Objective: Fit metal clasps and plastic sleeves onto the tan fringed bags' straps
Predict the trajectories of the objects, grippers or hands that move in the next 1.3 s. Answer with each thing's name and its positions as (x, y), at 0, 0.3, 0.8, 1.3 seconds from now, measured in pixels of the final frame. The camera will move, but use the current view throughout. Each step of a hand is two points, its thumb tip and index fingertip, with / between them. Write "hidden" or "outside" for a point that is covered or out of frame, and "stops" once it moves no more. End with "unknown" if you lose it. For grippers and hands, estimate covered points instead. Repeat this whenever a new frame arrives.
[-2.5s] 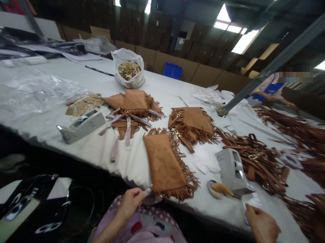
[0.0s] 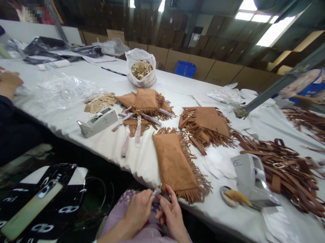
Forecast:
left hand: (151, 195)/(153, 201) (151, 195)/(153, 200) (160, 197)/(157, 203) (155, 198)/(157, 190)
right hand: (162, 198)/(165, 186) (162, 202)/(165, 191) (163, 197)/(165, 182) (183, 179)/(185, 173)

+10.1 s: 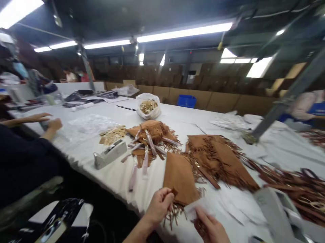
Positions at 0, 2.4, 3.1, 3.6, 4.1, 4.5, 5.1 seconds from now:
clear plastic sleeve: (197, 209) hidden hidden hidden hidden (153, 221) (150, 217)

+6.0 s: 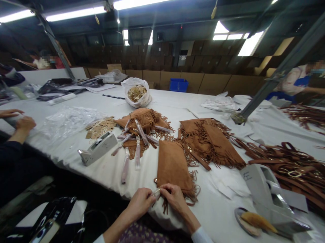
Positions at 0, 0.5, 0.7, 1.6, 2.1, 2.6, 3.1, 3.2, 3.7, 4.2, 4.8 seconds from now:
clear plastic sleeve: (153, 198) (153, 201) (152, 201) (152, 203) (148, 203) (149, 201) (150, 200) (150, 200) (151, 198) (155, 196) (152, 202)
left hand: (154, 196)/(151, 204) (162, 185)/(158, 194) (162, 182)/(157, 190) (159, 182)/(158, 186) (153, 184)/(154, 196) (150, 188)/(153, 200) (152, 191)/(153, 200) (152, 191)/(153, 201) (151, 192)/(153, 202) (152, 195)/(159, 200) (147, 204)/(154, 195)
right hand: (161, 188)/(159, 190) (166, 187)/(165, 179) (169, 183)/(168, 178) (165, 183)/(163, 193) (153, 191)/(155, 193) (151, 191)/(155, 194) (153, 189)/(156, 192) (153, 189)/(156, 191) (154, 186)/(155, 190) (156, 185)/(156, 189) (152, 187)/(156, 193)

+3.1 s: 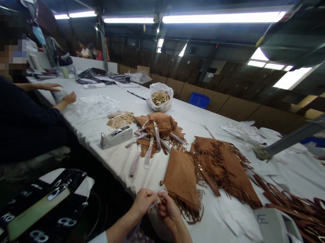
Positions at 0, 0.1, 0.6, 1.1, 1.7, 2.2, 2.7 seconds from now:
left hand: (159, 194)/(158, 204) (159, 194)/(158, 204) (158, 194)/(158, 205) (159, 198)/(163, 205) (151, 204)/(159, 199) (148, 196)/(150, 194) (162, 197)/(160, 202)

